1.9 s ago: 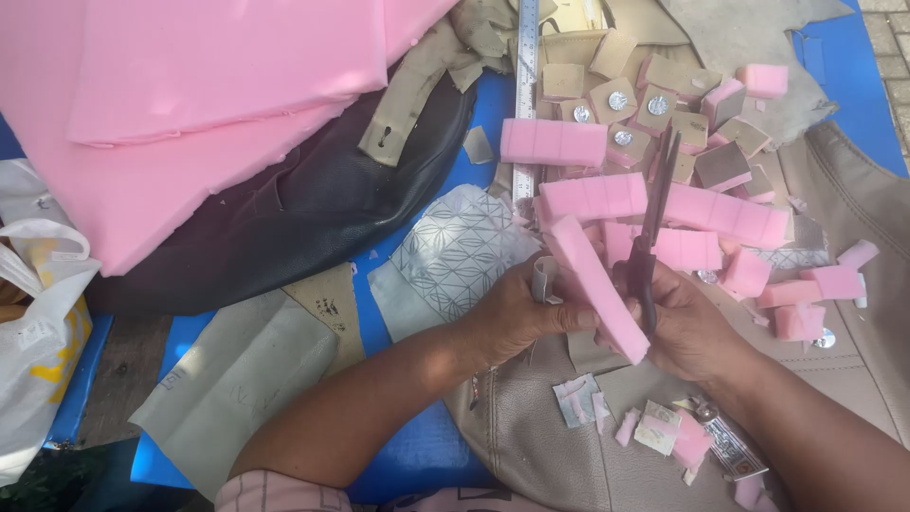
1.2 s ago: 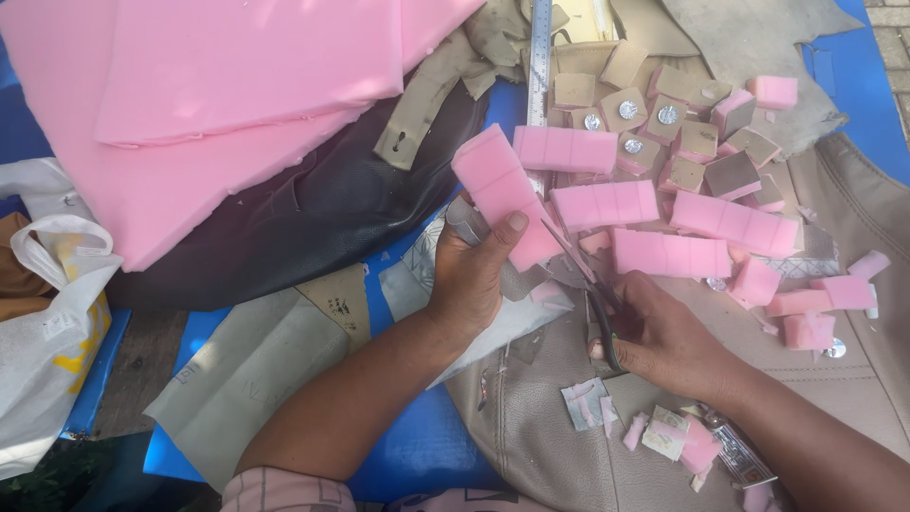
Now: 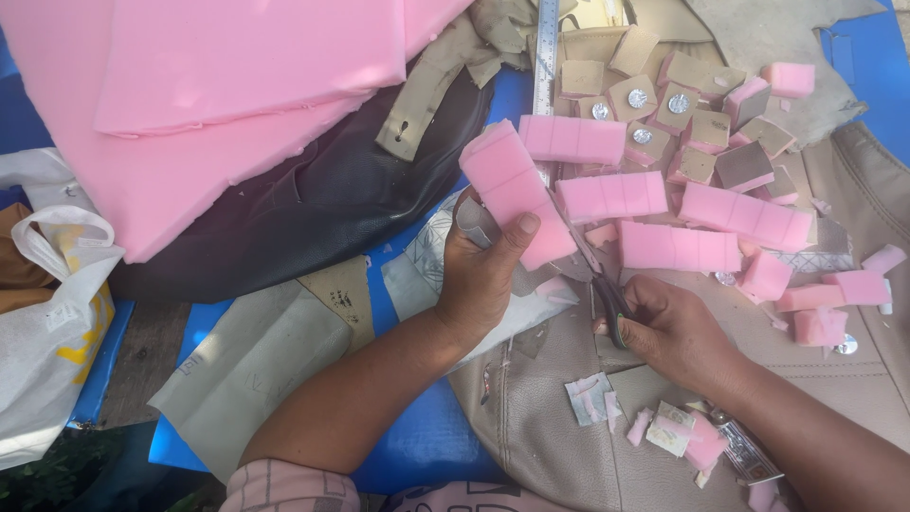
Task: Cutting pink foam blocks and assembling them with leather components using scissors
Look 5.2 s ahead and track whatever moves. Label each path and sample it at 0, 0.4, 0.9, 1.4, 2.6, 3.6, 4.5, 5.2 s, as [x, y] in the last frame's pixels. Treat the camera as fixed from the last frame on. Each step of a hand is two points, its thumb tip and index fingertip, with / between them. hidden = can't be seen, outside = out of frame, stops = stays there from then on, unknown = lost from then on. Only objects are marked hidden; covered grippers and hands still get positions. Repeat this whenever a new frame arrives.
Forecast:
black-handled scissors: [596, 274] [596, 278] [591, 287] [617, 267] [611, 269] [619, 283] [609, 302] [613, 291]
pink foam block with marked lines: [518, 196] [520, 196] [547, 220] [524, 196] [538, 238] [535, 262] [538, 294] [541, 294]
grey leather strip with patterned backing: [479, 225] [502, 259] [520, 283] [505, 260] [494, 224] [507, 240] [519, 259] [517, 246]
left hand: [528, 223]/[509, 184] [515, 204]/[522, 189] [539, 218]/[546, 198] [527, 212]/[526, 186] [542, 227]/[544, 200] [556, 262]/[565, 243] [570, 290]/[565, 289] [562, 262]/[558, 261]
right hand: [596, 321]/[622, 324] [592, 327]/[620, 307] [610, 331]/[644, 294] [607, 320]/[623, 307] [614, 338]/[635, 327] [650, 344]/[691, 322] [632, 365]/[672, 335] [626, 355]/[665, 328]

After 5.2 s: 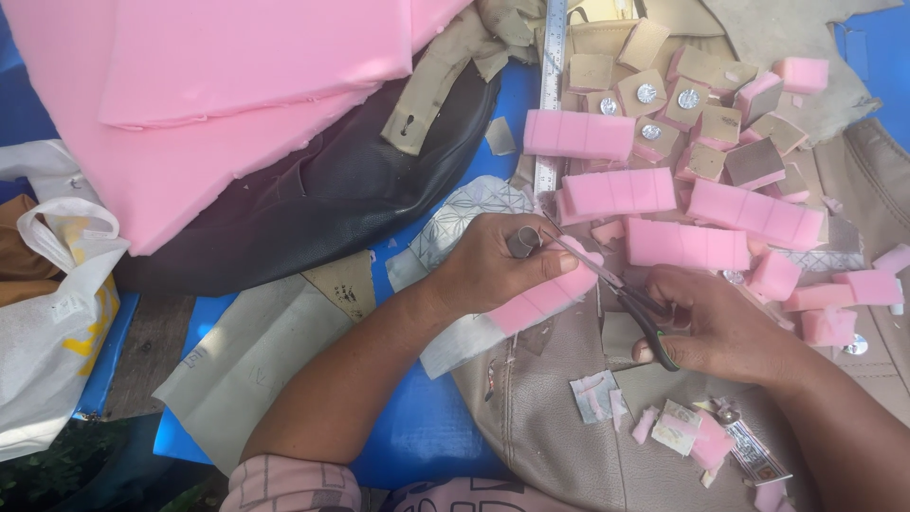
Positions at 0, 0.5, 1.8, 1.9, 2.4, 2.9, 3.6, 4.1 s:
pink foam block with marked lines: [547, 290] [537, 306] [558, 271] [558, 271] [548, 277] [549, 287] [550, 279] [541, 257]
grey leather strip with patterned backing: [523, 242] [530, 253] [513, 242] [514, 242] [506, 233] [514, 244] [518, 238] [505, 221]
left hand: [569, 258]/[566, 257] [574, 281]/[565, 272] [567, 276]/[561, 236] [566, 276]/[560, 238] [559, 267]/[548, 241] [564, 281]/[563, 252] [565, 273]/[561, 245] [557, 239]/[550, 217]
right hand: [632, 353]/[672, 326] [627, 362]/[671, 330] [653, 358]/[685, 323] [653, 354]/[681, 323] [645, 353]/[687, 332] [638, 356]/[686, 336] [638, 347]/[676, 324] [656, 346]/[680, 309]

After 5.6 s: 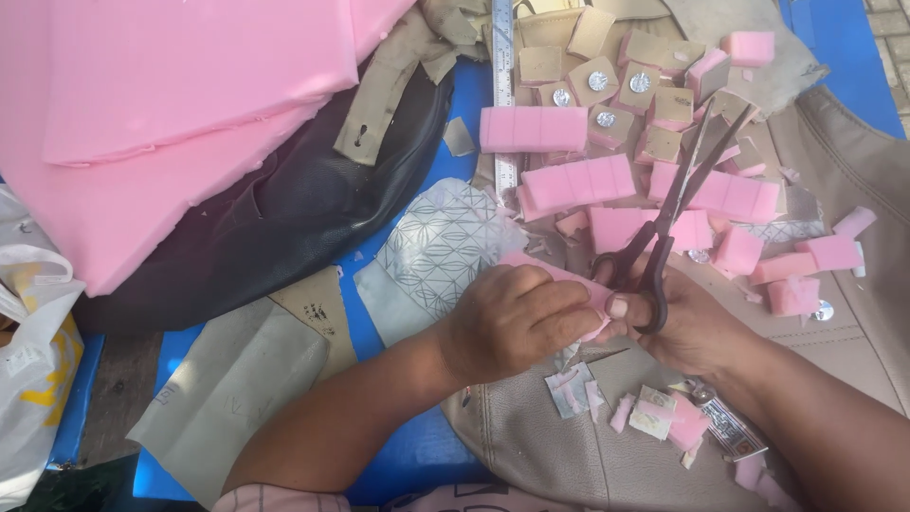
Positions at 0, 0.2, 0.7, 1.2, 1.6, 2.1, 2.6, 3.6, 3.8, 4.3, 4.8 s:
black-handled scissors: [664, 225] [662, 227] [657, 251] [592, 270] [584, 278] [582, 273] [574, 281] [579, 282] [594, 266] [580, 304] [583, 333]
pink foam block with marked lines: [562, 284] [589, 307] [578, 301] [528, 258] [521, 261] [520, 254] [522, 261] [518, 263] [520, 263] [490, 254] [548, 283]
grey leather strip with patterned backing: [566, 353] [545, 329] [543, 304] [484, 249] [483, 256] [483, 250] [488, 258] [479, 260] [480, 260] [444, 221] [500, 293]
left hand: [596, 322]/[601, 314] [593, 348]/[588, 301] [578, 331]/[575, 270] [540, 273]/[538, 233] [543, 277]/[542, 247] [538, 273]/[536, 243] [544, 281]/[540, 262] [535, 289]/[540, 254] [538, 288]/[540, 257] [483, 208]/[487, 172] [517, 228]/[542, 208]
right hand: [614, 308]/[596, 295] [607, 306]/[605, 285] [592, 312]/[594, 282] [600, 334]/[626, 300] [601, 338]/[628, 303] [620, 328]/[640, 293] [622, 331]/[639, 298] [630, 325]/[649, 300] [606, 321]/[657, 297] [625, 327]/[649, 270] [650, 324]/[640, 319]

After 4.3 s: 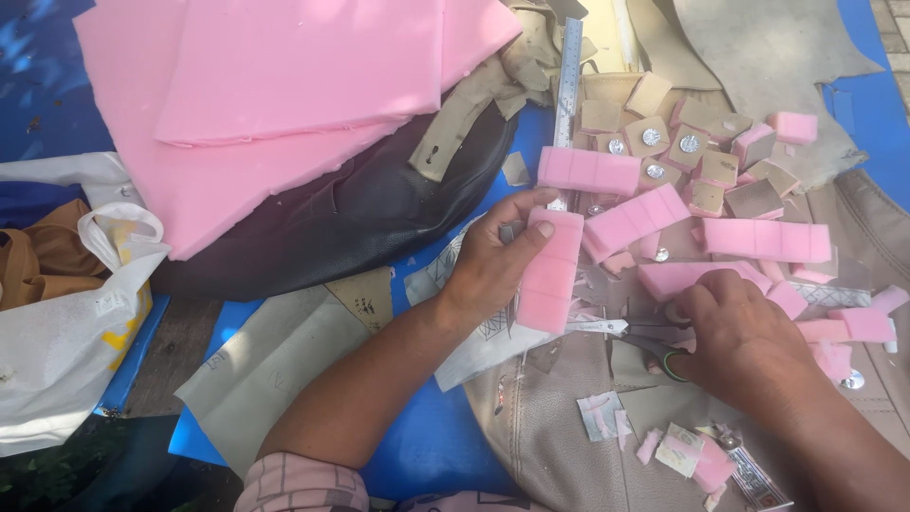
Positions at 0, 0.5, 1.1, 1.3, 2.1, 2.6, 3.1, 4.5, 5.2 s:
black-handled scissors: [626, 330] [630, 355] [638, 363] stops
pink foam block with marked lines: [549, 270] [596, 307] [646, 284] [635, 294] [665, 273] [632, 263] [629, 280] [616, 289] [610, 265]
grey leather strip with patterned backing: [510, 235] [548, 309] [600, 301] [598, 305] [630, 285] [621, 305] [650, 305] [640, 299] [634, 302]
left hand: [550, 227]/[556, 197] [575, 251]/[599, 237] [604, 241]/[615, 208] [579, 234]/[582, 219] [643, 286]/[640, 244] [645, 303]/[622, 256] [616, 299]/[639, 235] [621, 277]/[635, 249] [623, 275]/[628, 241]
right hand: [657, 366]/[685, 315] [685, 364]/[674, 359] [646, 300]/[674, 276] [633, 314]/[667, 285] [653, 297]/[680, 273] [633, 312]/[646, 295] [651, 302]/[670, 282] [664, 296]/[671, 275] [647, 305]/[648, 289]

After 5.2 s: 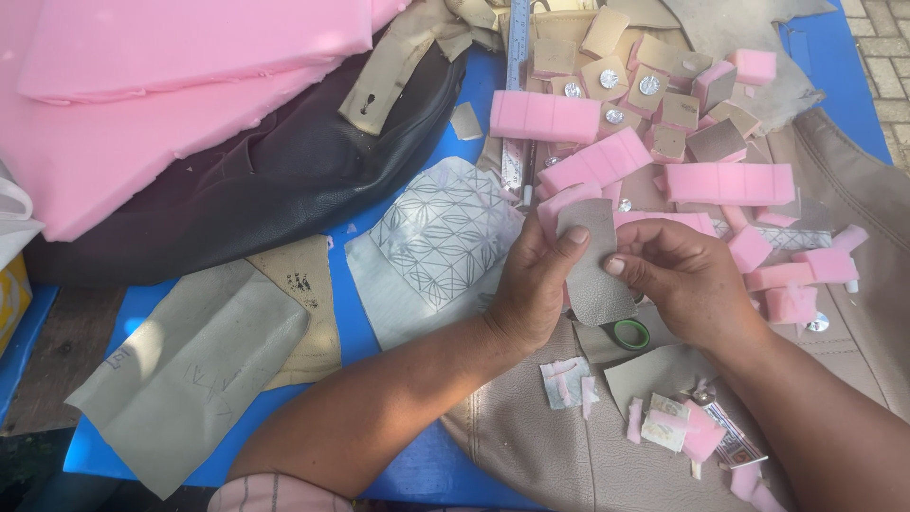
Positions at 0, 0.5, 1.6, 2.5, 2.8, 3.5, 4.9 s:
black-handled scissors: [606, 326] [606, 326] [606, 326] [606, 326] [606, 326] [606, 326] [619, 244]
pink foam block with marked lines: [566, 220] [606, 238] [603, 257] [590, 254] [617, 261] [597, 278] [493, 235]
grey leather strip with patterned backing: [594, 262] [613, 278] [629, 296] [591, 232] [612, 243] [602, 246] [520, 177]
left hand: [581, 229]/[585, 193] [613, 259]/[621, 223] [620, 259]/[618, 216] [538, 197]/[550, 169] [574, 214]/[584, 178] [626, 291]/[633, 253] [507, 213]/[520, 201]
right hand: [609, 265]/[609, 247] [634, 262]/[648, 242] [642, 248]/[651, 216] [611, 289]/[613, 251] [634, 279]/[648, 234] [635, 281]/[658, 211] [630, 315]/[634, 291]

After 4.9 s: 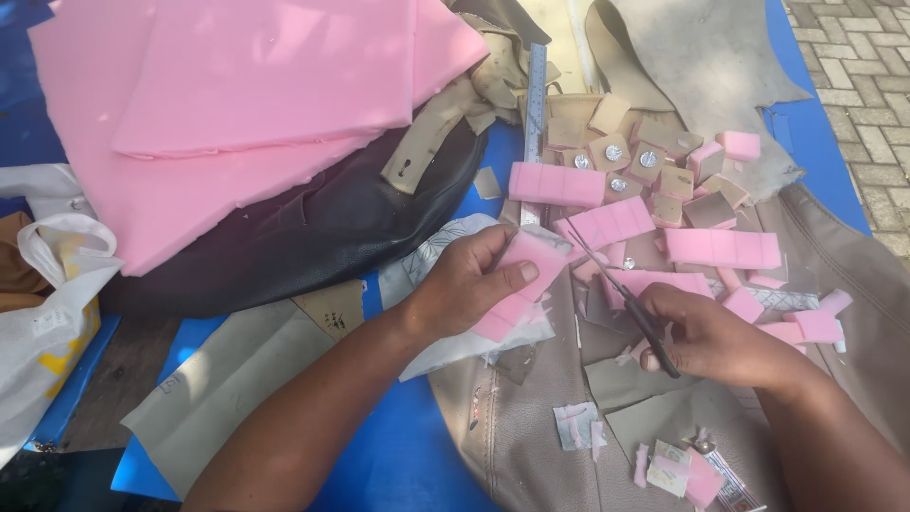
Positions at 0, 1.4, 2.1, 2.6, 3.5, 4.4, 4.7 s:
black-handled scissors: [627, 299] [601, 339] [592, 328] [591, 327] [597, 343] [585, 341] [577, 339]
pink foam block with marked lines: [519, 286] [519, 336] [525, 319] [522, 324] [521, 329] stops
grey leather strip with patterned backing: [543, 239] [545, 300] [546, 288] [542, 290] [544, 297] [539, 304] [534, 304]
left hand: [531, 269]/[542, 258] [524, 337]/[568, 311] [537, 321]/[532, 313] [533, 322]/[520, 321] [527, 330]/[544, 304] [532, 336]/[544, 310] [526, 335]/[519, 329]
right hand: [637, 361]/[641, 340] [670, 402]/[638, 400] [626, 401]/[644, 378] [636, 389]/[650, 365] [616, 414]/[647, 377] [611, 413]/[644, 372] [603, 412]/[637, 383]

